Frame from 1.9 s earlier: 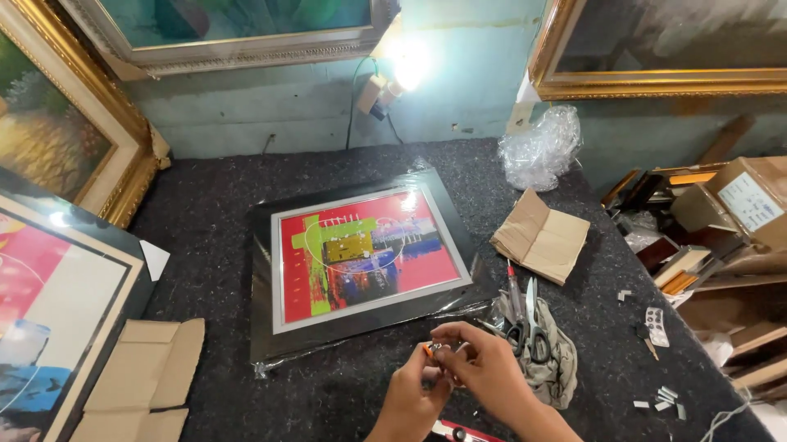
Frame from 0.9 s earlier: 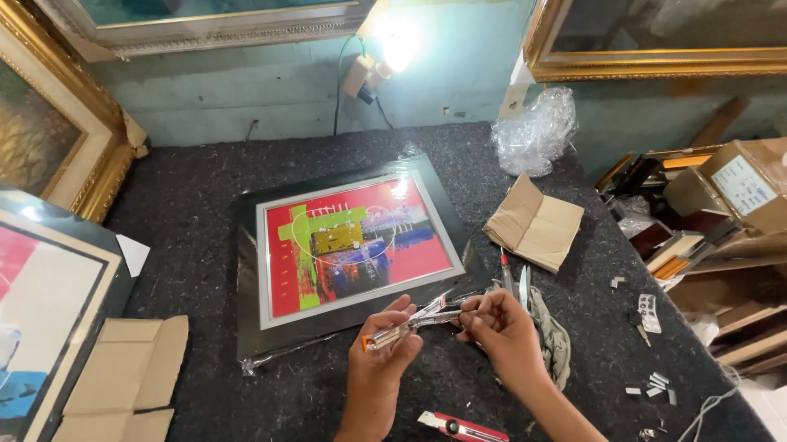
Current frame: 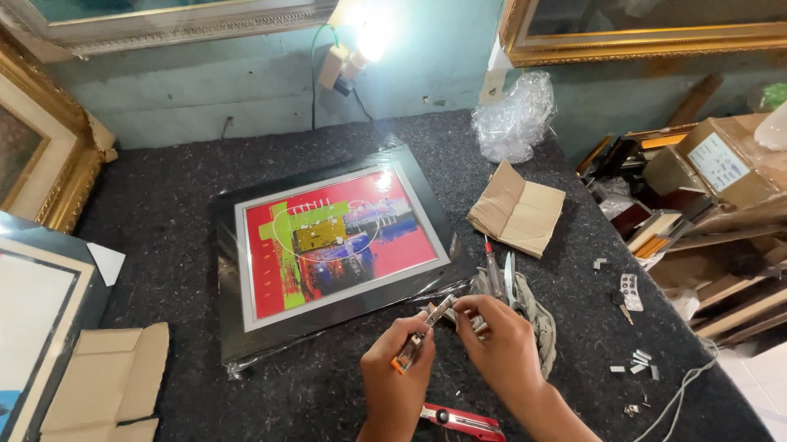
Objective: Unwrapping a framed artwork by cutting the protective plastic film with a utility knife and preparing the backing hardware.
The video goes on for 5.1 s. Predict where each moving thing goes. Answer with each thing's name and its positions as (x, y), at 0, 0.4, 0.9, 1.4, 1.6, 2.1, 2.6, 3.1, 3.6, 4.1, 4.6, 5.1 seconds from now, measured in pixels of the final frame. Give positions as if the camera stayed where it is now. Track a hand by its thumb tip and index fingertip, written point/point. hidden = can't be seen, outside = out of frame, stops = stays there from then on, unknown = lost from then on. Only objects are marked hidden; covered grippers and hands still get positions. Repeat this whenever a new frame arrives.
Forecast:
plastic-wrapped black-framed abstract painting: (334, 244) (334, 244) (334, 244) (337, 247) (326, 246) (284, 236) (289, 199) (295, 219) stops
small metal stapler with orange tips: (422, 334) (424, 325) (456, 346) (448, 361) (448, 361) (448, 361) hidden hidden hidden hidden hidden hidden
left hand: (431, 336)/(430, 329) (429, 334)/(423, 313) (404, 331)/(386, 316) (352, 311)/(360, 319) (334, 302)/(344, 317) (268, 224)/(285, 252) (312, 165)/(264, 113) (320, 146)/(287, 100) (362, 137)/(344, 91) (356, 116)/(362, 88) (356, 114)/(359, 104) (346, 75)/(328, 118)
right hand: (461, 315)/(456, 311) (442, 327)/(425, 316) (440, 331)/(460, 336) (450, 263)/(468, 245) (447, 260)/(452, 273) (457, 194)/(445, 198) (475, 141)/(483, 90) (573, 46)/(586, 2) (409, 138)/(377, 79) (410, 102)/(383, 86) (409, 95)/(391, 103) (402, 96)/(393, 104)

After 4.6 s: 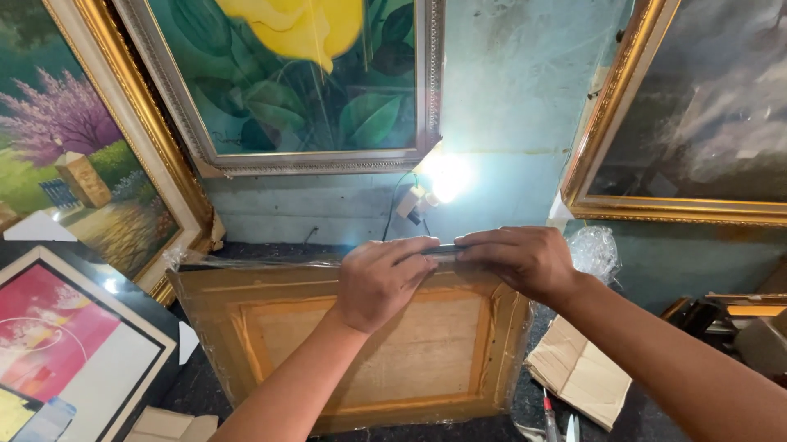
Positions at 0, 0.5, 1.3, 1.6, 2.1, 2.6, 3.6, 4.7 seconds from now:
plastic-wrapped black-framed abstract painting: (359, 346) (361, 343) (351, 347) (342, 352) (345, 342) (341, 346) (346, 368) (349, 363)
small metal stapler with orange tips: hidden hidden hidden hidden outside outside (483, 288) (468, 282)
left hand: (432, 265)/(436, 259) (429, 238)/(408, 264) (428, 257)/(420, 249) (423, 262)/(415, 253) (423, 256)/(394, 276) (422, 257)/(383, 277) (427, 276)/(421, 269) (443, 285)/(421, 270)
right hand: (477, 255)/(461, 259) (471, 256)/(463, 261) (483, 269)/(472, 264) (474, 284)/(470, 274) outside outside (476, 294)/(470, 268) (463, 289)/(470, 261)

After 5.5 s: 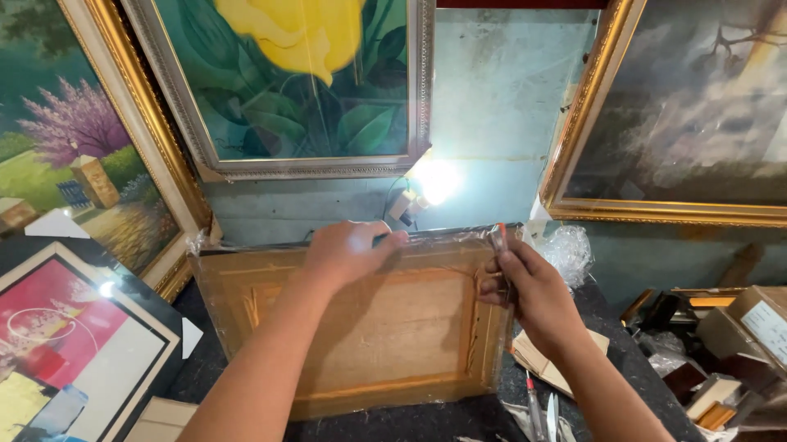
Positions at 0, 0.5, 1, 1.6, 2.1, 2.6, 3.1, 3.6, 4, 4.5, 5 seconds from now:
plastic-wrapped black-framed abstract painting: (359, 327) (361, 319) (363, 322) (353, 327) (350, 326) (354, 325) (346, 328) (334, 336) (342, 328) (341, 325) (342, 319)
small metal stapler with orange tips: (502, 258) (504, 356) (531, 347) (431, 258) (429, 262) (433, 259) (493, 233) (493, 276) (544, 231) (503, 245) (519, 273)
left hand: (405, 233)/(390, 238) (409, 241)/(391, 238) (407, 250)/(396, 244) (396, 254)/(396, 246) (405, 265)/(391, 252) (410, 258)/(389, 254) (393, 287)/(373, 248) (405, 294)/(377, 254) (449, 281)/(426, 250) (438, 288)/(439, 242) (442, 257)/(436, 240)
right hand: (505, 257)/(492, 243) (526, 299)/(519, 325) (532, 296)/(504, 296) (436, 263)/(437, 253) (430, 266)/(430, 235) (426, 260)/(429, 241) (482, 257)/(498, 233) (489, 292)/(483, 249) (527, 228)/(552, 257) (511, 250)/(497, 238) (488, 269)/(519, 265)

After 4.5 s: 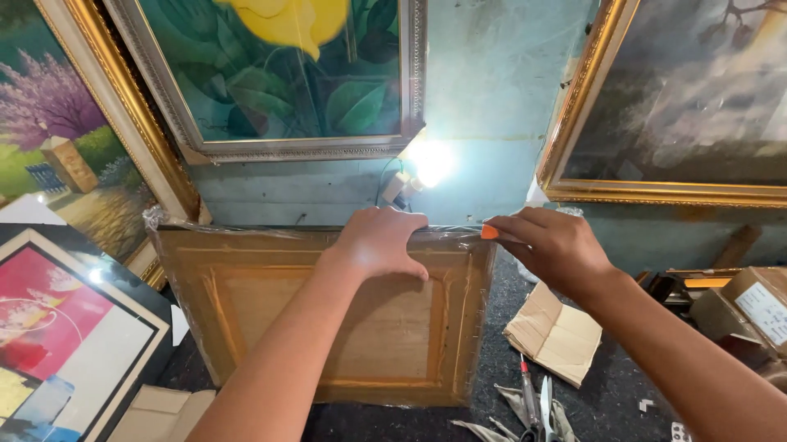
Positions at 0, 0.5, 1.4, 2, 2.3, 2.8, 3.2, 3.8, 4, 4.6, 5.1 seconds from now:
small metal stapler with orange tips: (496, 232) (512, 262) (485, 265) (501, 264) (535, 249) (476, 253) (486, 260) (477, 252) (474, 251) (473, 251) (475, 258)
left hand: (427, 278)/(429, 229) (430, 245)/(425, 228) (435, 235)/(420, 237) (432, 249)/(427, 229) (429, 236)/(428, 234) (430, 242)/(433, 238) (434, 243)/(436, 242) (436, 242)/(433, 233) (436, 237)/(435, 234) (436, 235)/(435, 229) (444, 245)/(434, 237)
right hand: (504, 238)/(490, 225) (479, 258)/(512, 254) (488, 247)/(476, 244) (504, 263)/(485, 240) (544, 230)/(523, 228) (477, 245)/(464, 232) (481, 245)/(469, 243) (466, 247)/(460, 233) (470, 244)/(458, 234) (469, 242)/(459, 230) (468, 245)/(463, 243)

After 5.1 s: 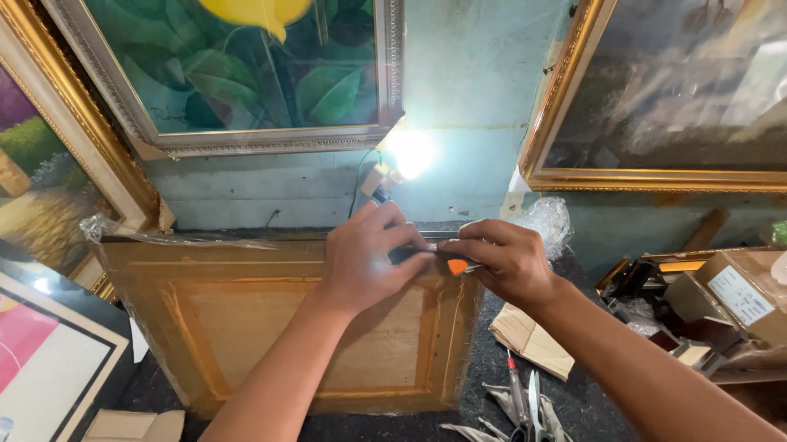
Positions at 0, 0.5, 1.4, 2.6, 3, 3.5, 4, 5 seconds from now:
plastic-wrapped black-framed abstract painting: (295, 325) (289, 340) (286, 334) (285, 339) stops
small metal stapler with orange tips: (464, 266) (461, 275) (495, 333) (452, 255) (459, 255) (462, 248) (483, 294) (470, 238)
left hand: (430, 255)/(419, 247) (421, 245)/(412, 244) (424, 239)/(411, 230) (424, 242)/(412, 238) (429, 248)/(410, 243) (431, 243)/(413, 243) (415, 240)/(412, 241) (414, 241)/(409, 239)
right hand: (456, 252)/(451, 251) (463, 258)/(448, 258) (501, 266)/(498, 297) (455, 262)/(466, 220) (456, 260)/(463, 235) (450, 255)/(458, 226) (488, 243)/(457, 255) (478, 245)/(480, 244)

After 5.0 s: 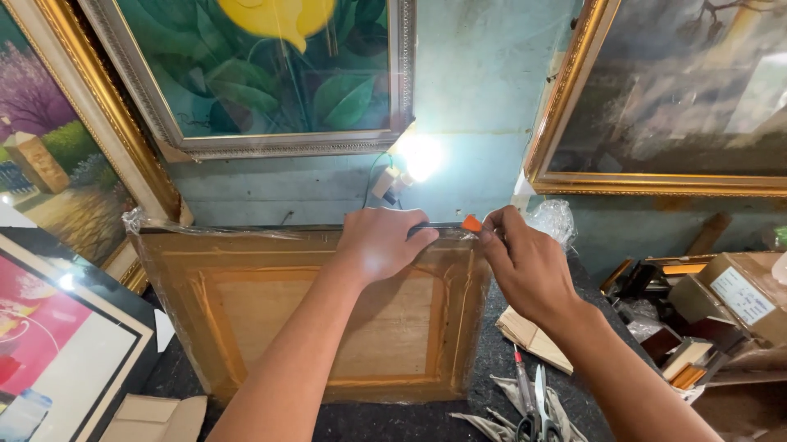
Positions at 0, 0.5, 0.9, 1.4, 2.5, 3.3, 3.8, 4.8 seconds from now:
plastic-wrapped black-framed abstract painting: (316, 317) (315, 316) (316, 315) (315, 315) (321, 319) (331, 315) stops
small metal stapler with orange tips: (480, 227) (454, 244) (460, 244) (460, 242) (529, 230) (553, 240) (511, 244) (511, 242)
left hand: (429, 228)/(424, 229) (429, 234)/(423, 232) (437, 241)/(426, 236) (434, 237)/(427, 235) (402, 251)/(395, 227) (489, 266)/(468, 224) (492, 256)/(466, 228) (492, 223)/(468, 235)
right hand: (487, 233)/(488, 233) (462, 254)/(470, 245) (460, 252)/(470, 244) (458, 248)/(468, 244) (491, 236)/(509, 229) (524, 239)/(518, 225) (516, 249)/(499, 220) (518, 244)/(504, 220)

